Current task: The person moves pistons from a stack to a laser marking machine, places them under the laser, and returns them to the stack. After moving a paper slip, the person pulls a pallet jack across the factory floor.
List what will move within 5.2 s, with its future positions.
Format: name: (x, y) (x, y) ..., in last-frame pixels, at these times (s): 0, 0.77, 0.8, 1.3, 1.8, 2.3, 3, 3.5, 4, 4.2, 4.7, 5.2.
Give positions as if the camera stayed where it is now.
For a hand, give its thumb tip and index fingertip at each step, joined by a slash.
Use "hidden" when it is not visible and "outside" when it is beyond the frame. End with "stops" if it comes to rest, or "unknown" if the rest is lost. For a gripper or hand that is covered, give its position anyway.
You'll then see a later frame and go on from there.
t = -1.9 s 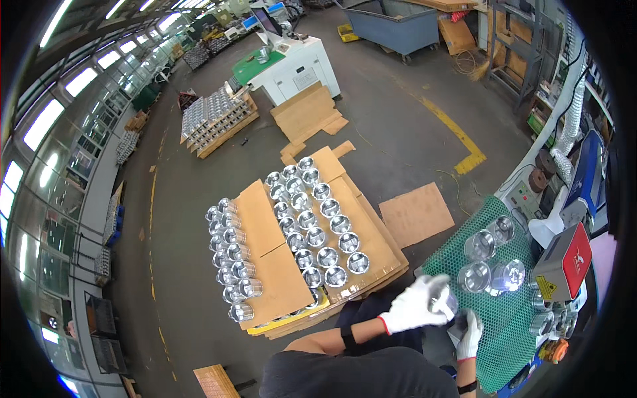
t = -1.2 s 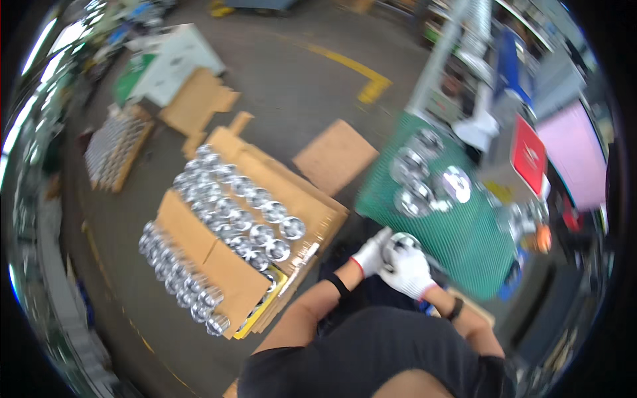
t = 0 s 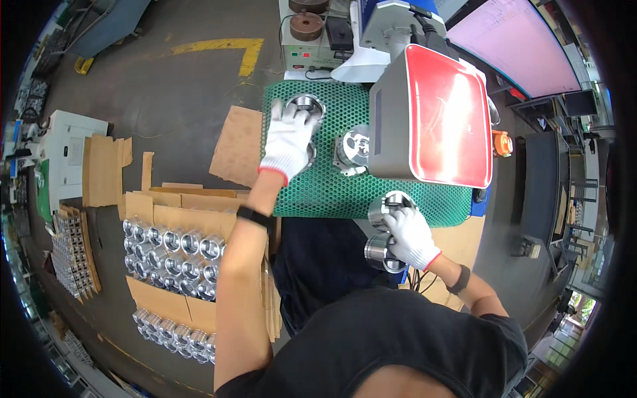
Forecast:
silver metal piston: (383, 254) (337, 281) (329, 286) (275, 332) (262, 305) (202, 296) (153, 299) (147, 312) stops
silver metal piston: (391, 209) (305, 256) (295, 262) (237, 322) (229, 297) (176, 292) (134, 301) stops
silver metal piston: (304, 154) (276, 305) (272, 312) (242, 329) (237, 333) (232, 337) (232, 337) (233, 332) (234, 327) (194, 307) (137, 281) (133, 292)
silver metal piston: (306, 110) (240, 298) (238, 308) (239, 349) (234, 356) stops
left hand: (305, 140)/(312, 120) (265, 296)/(253, 287) (262, 306)/(248, 297) (241, 337)/(238, 342) (206, 328)/(193, 334) (220, 307)/(196, 302) (219, 307)/(195, 301) (218, 305)/(194, 300) (220, 307)/(196, 302) stops
right hand: (394, 238)/(388, 220) (343, 263)/(323, 254) (333, 267)/(312, 260) (270, 320)/(252, 320) (255, 295)/(242, 292) (197, 291)/(185, 288) (143, 299)/(139, 299) (225, 330)/(220, 316) (232, 316)/(234, 309) (195, 294)/(198, 287) (140, 270)/(145, 264) (172, 302)/(176, 294)

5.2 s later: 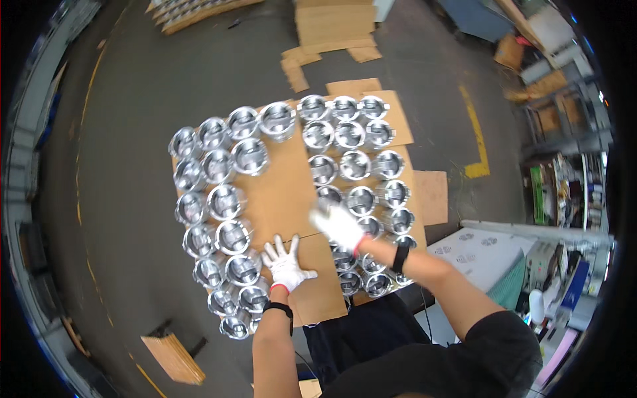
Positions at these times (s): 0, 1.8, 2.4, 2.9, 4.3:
silver metal piston: (510, 317) (510, 317) (510, 317) hidden (472, 321)
silver metal piston: hidden (479, 347) (510, 329) (465, 361) (503, 312)
left hand: (317, 276)/(296, 236) (465, 310)/(457, 299) (514, 336)/(512, 329) (508, 306)/(503, 306) (467, 323)/(473, 298)
right hand: (313, 215)/(317, 212) (479, 352)/(482, 347) (511, 352)/(508, 334) (478, 360)/(474, 354) (480, 336)/(478, 330)

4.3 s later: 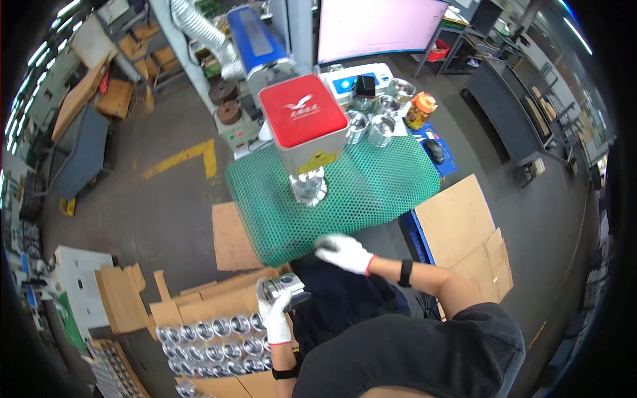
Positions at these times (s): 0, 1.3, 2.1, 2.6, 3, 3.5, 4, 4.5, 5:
silver metal piston: (284, 292) (281, 253) (257, 182) stops
silver metal piston: (309, 184) (309, 184) (309, 184) (309, 184) (309, 184) (309, 184) (287, 234) (267, 281) (274, 340)
silver metal piston: (380, 130) (380, 130) (380, 130) (390, 150) (312, 272) (303, 255) (389, 220) (307, 180) (300, 183)
left hand: (288, 294)/(266, 279) (255, 328)/(265, 319) (282, 258)/(285, 257) (280, 267)/(280, 263) (271, 282)/(281, 274) (295, 256)/(295, 247) (313, 183)/(300, 176) (262, 278)/(247, 271) (265, 333)/(265, 327)
right hand: (319, 254)/(318, 244) (281, 260)/(289, 254) (369, 201)/(363, 192) (392, 154)/(391, 149) (329, 273)/(325, 266) (317, 260)/(295, 215) (388, 197)/(379, 204) (297, 192)/(299, 168) (289, 185)/(288, 162)

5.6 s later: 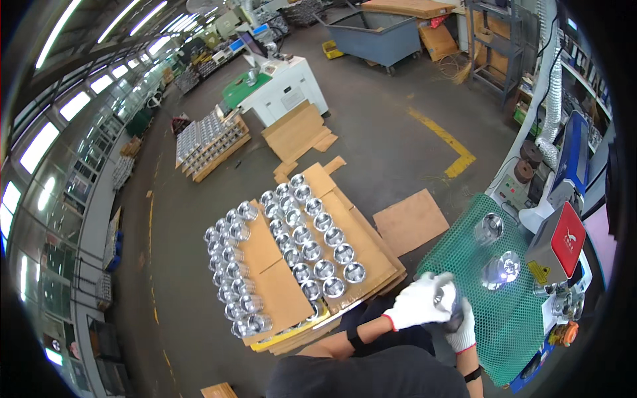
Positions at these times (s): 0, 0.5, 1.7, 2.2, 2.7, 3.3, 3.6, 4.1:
silver metal piston: (447, 301) (435, 302) (474, 241) stops
silver metal piston: (502, 270) (502, 270) (502, 270) (502, 270) (502, 270) (502, 270) (462, 277) (390, 282)
silver metal piston: (560, 270) (560, 270) (560, 270) (517, 304) (438, 273) (495, 335) (503, 330) (504, 260)
left hand: (446, 311)/(447, 276) (423, 272)/(437, 272) (432, 280)/(431, 280) (413, 281)/(413, 280) (414, 260)/(428, 260) (498, 302)/(503, 283) (500, 266)/(502, 252) (391, 280)/(386, 263)
right hand: (463, 297)/(451, 294) (459, 278)/(441, 284) (527, 296)/(533, 291) (508, 313)/(514, 308) (451, 282)/(444, 273) (503, 337)/(493, 332) (515, 322)/(513, 319) (484, 263)/(502, 251)

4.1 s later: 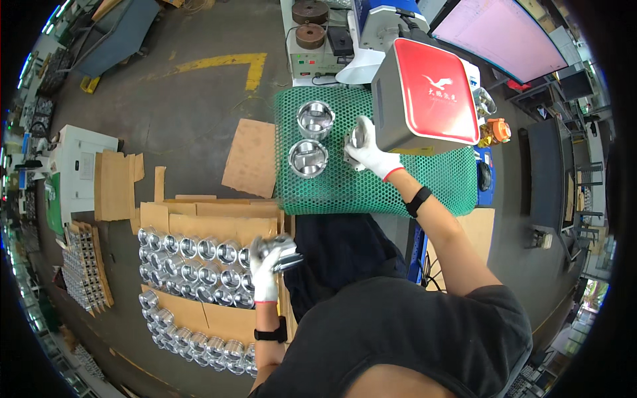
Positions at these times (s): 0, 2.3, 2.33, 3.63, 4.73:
silver metal piston: (316, 120) (316, 120) (316, 120) (287, 355) (220, 330)
silver metal piston: (308, 159) (304, 159) (304, 159) (251, 298) (178, 327)
silver metal piston: (277, 254) (302, 196) (302, 198) (287, 304) (194, 332)
left hand: (275, 255)/(258, 241) (277, 210)/(297, 208) (274, 214)/(293, 211) (293, 344)/(297, 345) (231, 325)/(228, 323)
right hand: (342, 155)/(351, 125) (309, 186)/(309, 171) (310, 186)/(310, 173) (276, 297)/(263, 292) (215, 324)/(203, 325)

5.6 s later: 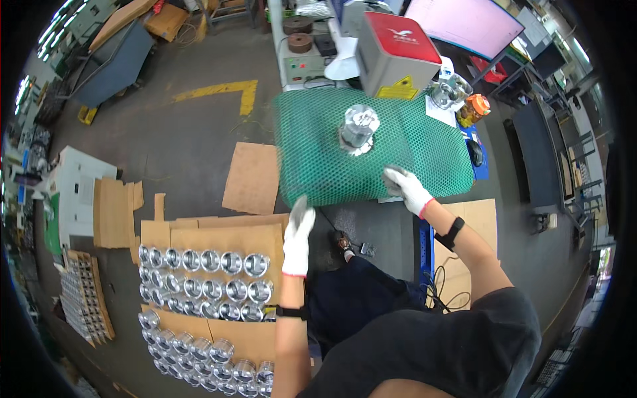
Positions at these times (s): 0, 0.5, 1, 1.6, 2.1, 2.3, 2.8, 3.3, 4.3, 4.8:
silver metal piston: (359, 125) (357, 149) (339, 151) (268, 367) outside (289, 382) (245, 357) (244, 363) hidden hidden
silver metal piston: (444, 96) (444, 96) hidden hidden hidden hidden hidden hidden (448, 91) (443, 110)
left hand: (310, 212)/(303, 199) (342, 136)/(334, 130) (329, 155)/(321, 148) (266, 367)/(256, 352) (282, 397)/(274, 388) (302, 373)/(299, 363) (332, 377)/(333, 369) (282, 365)/(283, 359) (439, 180)/(431, 179) (427, 182)/(409, 178)
right hand: (388, 171)/(384, 169) (368, 138)/(364, 136) (365, 141)/(360, 144) (273, 329)/(276, 328) (267, 380)/(275, 379) (279, 376)/(290, 371) (265, 352)/(260, 346) (331, 311)/(324, 301) (435, 95)/(427, 100) (429, 125)/(424, 129)

